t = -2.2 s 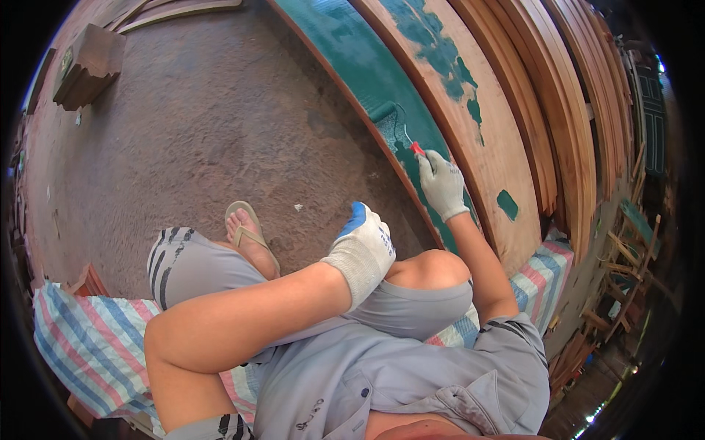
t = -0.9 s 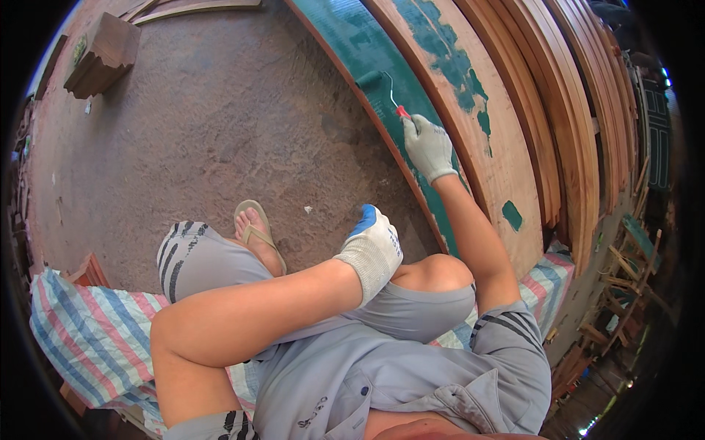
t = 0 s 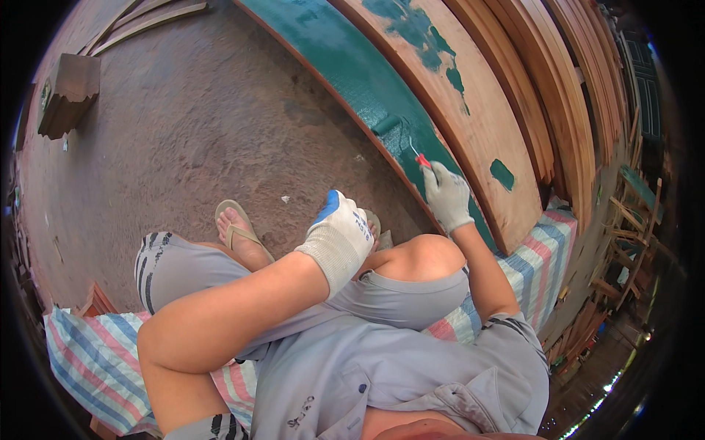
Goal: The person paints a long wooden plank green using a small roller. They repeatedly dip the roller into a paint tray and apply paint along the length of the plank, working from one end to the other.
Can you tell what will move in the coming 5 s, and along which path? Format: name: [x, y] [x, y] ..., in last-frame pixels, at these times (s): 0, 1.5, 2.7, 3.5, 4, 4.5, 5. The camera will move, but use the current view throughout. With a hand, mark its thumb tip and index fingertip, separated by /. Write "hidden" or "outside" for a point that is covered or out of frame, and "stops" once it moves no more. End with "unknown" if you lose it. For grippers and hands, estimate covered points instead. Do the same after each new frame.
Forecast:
small paint roller with red and blue handle: [413, 148] [423, 169] [437, 194] [420, 140] [434, 166] [437, 168] [433, 161]
left hand: [345, 253]/[346, 237] [339, 247]/[339, 235] [340, 246]/[342, 236] [322, 242]/[332, 231] [324, 244]/[339, 230] [322, 247]/[339, 230] [326, 250]/[344, 233]
right hand: [426, 170]/[430, 173] [435, 190]/[439, 191] [447, 214]/[450, 211] [432, 160]/[434, 165] [443, 183]/[446, 195] [449, 186]/[451, 200] [444, 176]/[446, 191]

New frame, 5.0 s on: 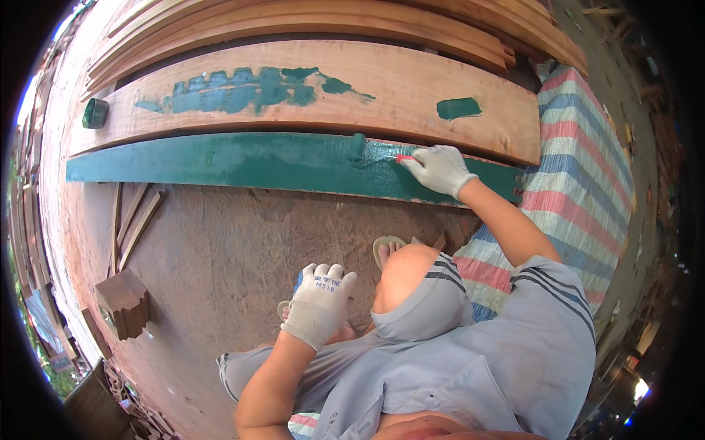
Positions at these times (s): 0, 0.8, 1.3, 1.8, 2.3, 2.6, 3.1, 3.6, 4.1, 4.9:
small paint roller with red and blue handle: [389, 158] [420, 166] [448, 172] [468, 175] [473, 174] [474, 182] [431, 163] [445, 168] [464, 170] [498, 181]
right hand: [407, 162]/[424, 169] [438, 171]/[454, 180] [462, 177]/[477, 185] [478, 180]/[493, 187] [486, 180]/[500, 187] [485, 190]/[499, 198] [446, 168]/[463, 176] [460, 175]/[477, 185] [480, 176]/[494, 186] [510, 184]/[521, 196]

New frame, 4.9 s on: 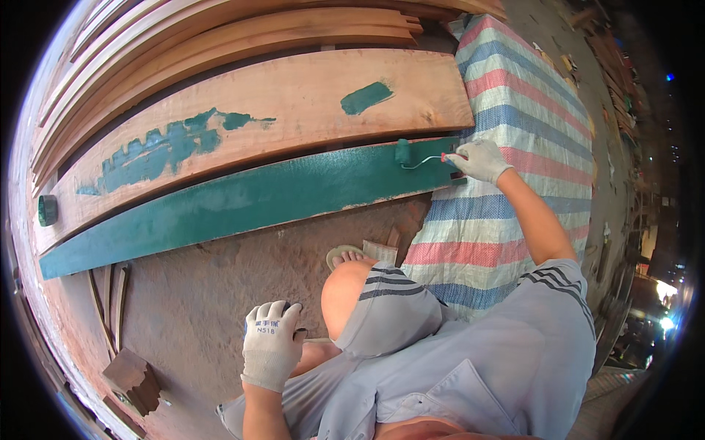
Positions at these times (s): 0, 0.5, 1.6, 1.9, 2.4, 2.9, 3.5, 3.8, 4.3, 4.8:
small paint roller with red and blue handle: [433, 157] [459, 161] [472, 158] [462, 178] [446, 166] [434, 168] [431, 170] [412, 181] [419, 176] [432, 177]
left hand: [300, 333]/[297, 308] [297, 336]/[294, 310] [263, 146]/[256, 143] [254, 98]/[255, 79] [274, 67]/[258, 74] [270, 70]/[255, 74] stops
right hand: [446, 156]/[463, 164] [472, 163]/[488, 172] [471, 172]/[458, 176] [461, 188]/[444, 193] [439, 170]/[426, 173] [424, 175]/[411, 181] [422, 177]/[408, 182] [407, 186]/[393, 192] [415, 184]/[399, 191] [419, 189]/[404, 198]

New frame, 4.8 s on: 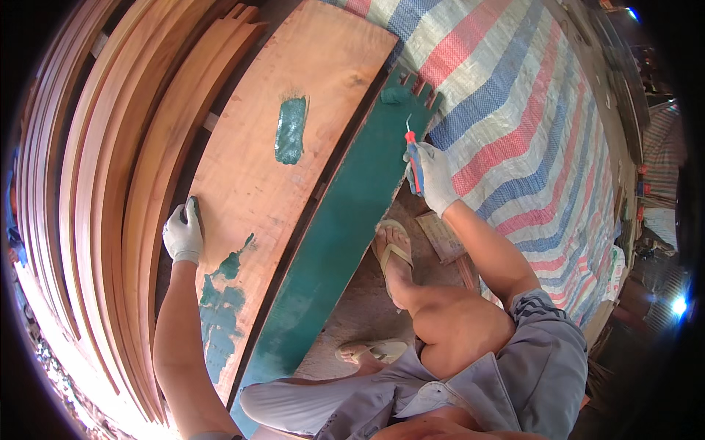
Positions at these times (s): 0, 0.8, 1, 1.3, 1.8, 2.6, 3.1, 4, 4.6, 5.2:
small paint roller with red and blue handle: [409, 128] [428, 156] [426, 161] [440, 148] [433, 149] [425, 177] [414, 166] [397, 180] [381, 223] [371, 251]
left hand: [190, 200]/[184, 207] [187, 201]/[183, 210] [184, 201]/[180, 207] [186, 201]/[183, 208] [186, 183]/[188, 197] [208, 173]/[204, 177] [191, 170]/[187, 176] stops
right hand: [410, 150]/[405, 168] [430, 175]/[423, 188] [434, 177]/[425, 191] [446, 165]/[438, 180] [439, 166]/[428, 178] [426, 186]/[412, 190] [411, 183]/[402, 195] [391, 197]/[381, 207] [378, 239]/[368, 254] [370, 266]/[362, 278]

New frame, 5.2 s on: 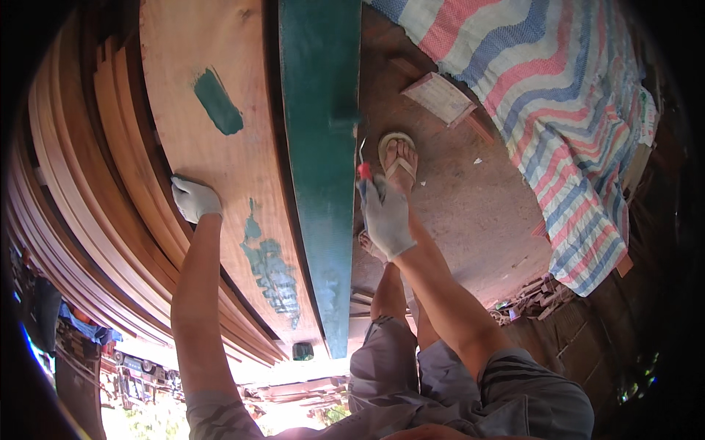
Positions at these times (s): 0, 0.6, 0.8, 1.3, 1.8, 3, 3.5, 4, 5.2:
small paint roller with red and blue handle: [361, 157] [359, 86] [356, 110] [353, 134] [351, 154] [355, 175] [355, 181] [358, 125] [351, 182]
right hand: [366, 176]/[364, 186] [361, 112]/[357, 130] [358, 137]/[355, 153] [353, 160]/[353, 171] [351, 177]/[351, 189] [357, 196]/[354, 205] [356, 200]/[355, 210] [358, 148]/[359, 165] [352, 209]/[351, 218]

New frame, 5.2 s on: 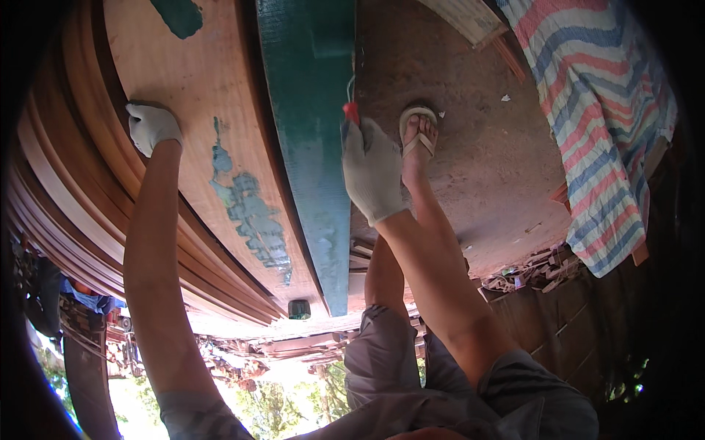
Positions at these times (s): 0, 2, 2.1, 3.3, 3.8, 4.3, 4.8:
small paint roller with red and blue handle: [349, 93] [335, 12] [337, 35] outside outside [305, 21] [328, 85]
left hand: [130, 102]/[138, 109] [142, 107]/[149, 112] [141, 108]/[149, 112] [146, 101]/[153, 103] [144, 99]/[151, 102] [141, 95]/[147, 101] [137, 87]/[142, 90]
right hand: [350, 129]/[349, 142] [337, 35]/[344, 50] [341, 49]/[347, 65] outside/[303, 3] [302, 25]/[314, 47] [304, 54]/[316, 75] [331, 118]/[340, 135]

